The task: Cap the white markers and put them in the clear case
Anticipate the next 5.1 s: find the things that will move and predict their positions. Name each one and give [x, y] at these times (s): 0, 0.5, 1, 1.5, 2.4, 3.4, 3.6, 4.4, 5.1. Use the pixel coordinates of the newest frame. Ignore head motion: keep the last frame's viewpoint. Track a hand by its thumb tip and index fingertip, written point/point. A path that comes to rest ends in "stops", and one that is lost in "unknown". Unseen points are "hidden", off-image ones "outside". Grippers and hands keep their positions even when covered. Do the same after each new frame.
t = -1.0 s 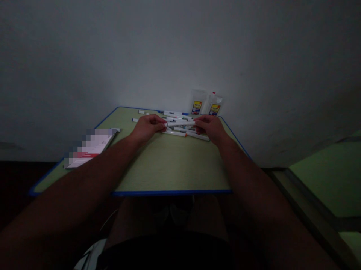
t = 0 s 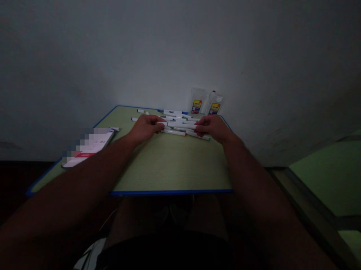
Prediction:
white marker: [180, 125] [180, 126] [179, 126] [178, 122] [183, 122] [183, 123] [183, 123] [202, 106] [233, 75]
left hand: [164, 126]/[166, 124] [165, 128]/[167, 126] [165, 128]/[167, 127] [164, 123]/[166, 121] [167, 128]/[171, 127] [170, 134]/[172, 130] [170, 134]/[172, 130] [172, 140]/[175, 131] [172, 141]/[176, 132]
right hand: [193, 130]/[195, 127] [193, 130]/[196, 127] [193, 131]/[195, 128] [192, 124]/[195, 123] [195, 120]/[196, 117] [197, 113]/[198, 114] [196, 112]/[196, 113] [216, 94]/[217, 93] [249, 61]/[249, 59]

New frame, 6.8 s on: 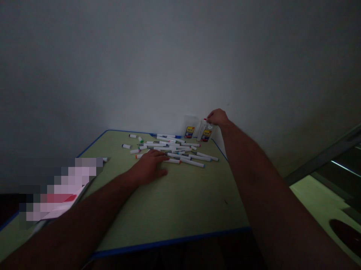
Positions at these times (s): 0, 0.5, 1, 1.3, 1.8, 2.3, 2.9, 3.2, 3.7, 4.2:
left hand: [166, 171]/[170, 160] [166, 171]/[170, 159] [166, 170]/[169, 158] [158, 158]/[159, 150] [136, 145]/[139, 141] [139, 147]/[143, 144] [140, 149]/[142, 146] [141, 150]/[143, 147] [143, 153]/[144, 150] [143, 154]/[144, 151]

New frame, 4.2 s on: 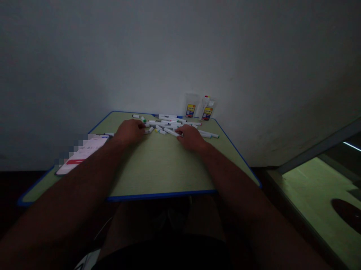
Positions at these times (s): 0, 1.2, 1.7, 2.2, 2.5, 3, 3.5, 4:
white marker cap with orange tip: [147, 132] [146, 132] [147, 128] [153, 131] stops
left hand: [145, 131]/[146, 129] [144, 135]/[146, 132] [148, 130]/[149, 126] [156, 129]/[156, 129] stops

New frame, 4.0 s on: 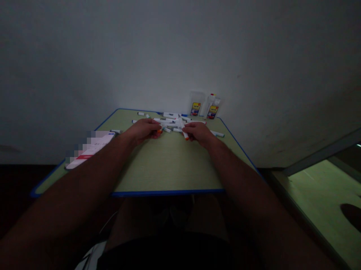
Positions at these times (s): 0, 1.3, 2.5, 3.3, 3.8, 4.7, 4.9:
white marker with orange end: [183, 128] [179, 125] [178, 129] stops

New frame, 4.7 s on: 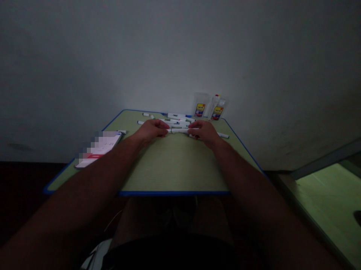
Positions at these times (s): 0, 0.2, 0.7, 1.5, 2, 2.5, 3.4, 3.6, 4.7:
left hand: [168, 133]/[168, 128] [168, 134]/[168, 128] [167, 134]/[168, 128] [169, 130]/[169, 128] [169, 126]/[168, 128] [167, 124]/[169, 125] [166, 126]/[167, 129] [167, 127]/[168, 129] [168, 129]/[168, 126]
right hand: [187, 132]/[189, 129] [187, 132]/[189, 128] [189, 130]/[189, 127] [190, 127]/[191, 122] [190, 125]/[192, 123] [193, 122]/[195, 123] [192, 126]/[196, 127] [193, 125]/[197, 127] [193, 124]/[194, 125]

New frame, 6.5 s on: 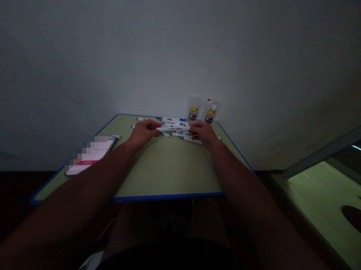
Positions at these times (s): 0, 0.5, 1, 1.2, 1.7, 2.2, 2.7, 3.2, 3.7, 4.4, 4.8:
white marker with orange end: [175, 128] [178, 129] [177, 127] [175, 127] [171, 128] [174, 128] [177, 128] [191, 123] [209, 111] [229, 88] [220, 99]
white marker cap with orange tip: [160, 129] [165, 129] [164, 127] [159, 127] [157, 129] [159, 128] [162, 129] [179, 129] [198, 118] [219, 97] hidden
left hand: [161, 133]/[161, 127] [167, 134]/[166, 126] [166, 132]/[164, 125] [161, 131]/[161, 126] [157, 132]/[158, 129] [160, 131]/[161, 127] [162, 131]/[163, 127] [169, 147]/[170, 131] [170, 150]/[170, 135] stops
right hand: [189, 129]/[190, 128] [190, 131]/[190, 129] [189, 131]/[189, 128] [187, 130]/[188, 127] [182, 133]/[183, 127] [188, 127]/[189, 125] [190, 124]/[193, 123] [204, 116]/[206, 117] [223, 103]/[224, 102] [243, 75]/[243, 72] [227, 91]/[227, 89]

